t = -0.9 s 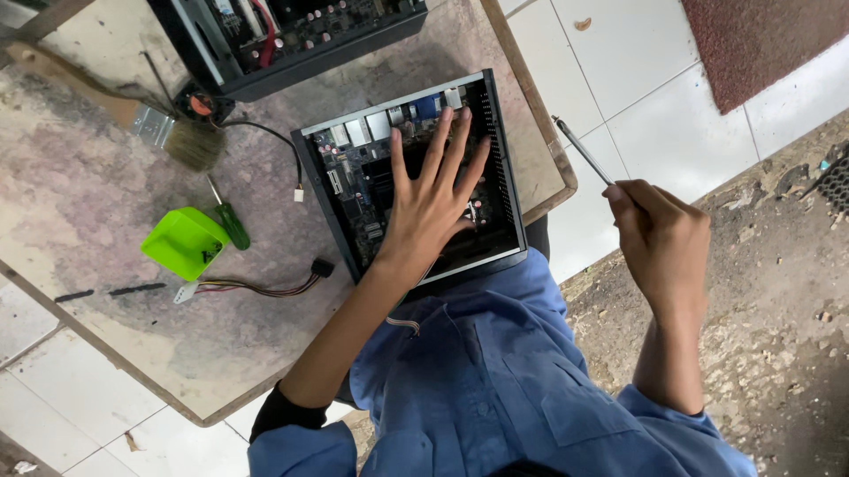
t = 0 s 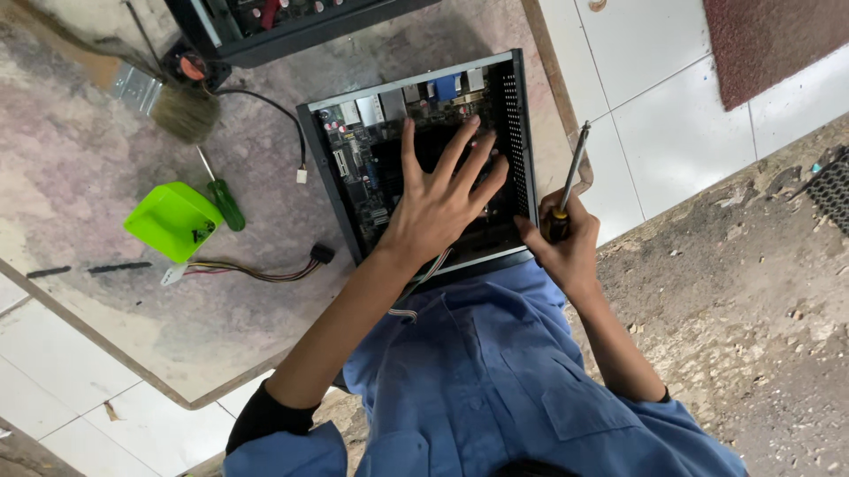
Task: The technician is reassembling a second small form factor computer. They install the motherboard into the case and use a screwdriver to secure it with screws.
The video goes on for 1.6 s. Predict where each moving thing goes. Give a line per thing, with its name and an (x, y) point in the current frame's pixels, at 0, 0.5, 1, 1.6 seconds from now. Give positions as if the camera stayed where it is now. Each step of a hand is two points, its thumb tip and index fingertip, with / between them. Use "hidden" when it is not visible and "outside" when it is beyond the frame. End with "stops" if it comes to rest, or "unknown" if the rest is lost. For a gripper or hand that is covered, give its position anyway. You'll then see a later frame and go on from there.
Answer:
left hand: (488, 200)/(502, 162) (489, 217)/(498, 135) (432, 93)/(434, 82) (457, 76)/(478, 38)

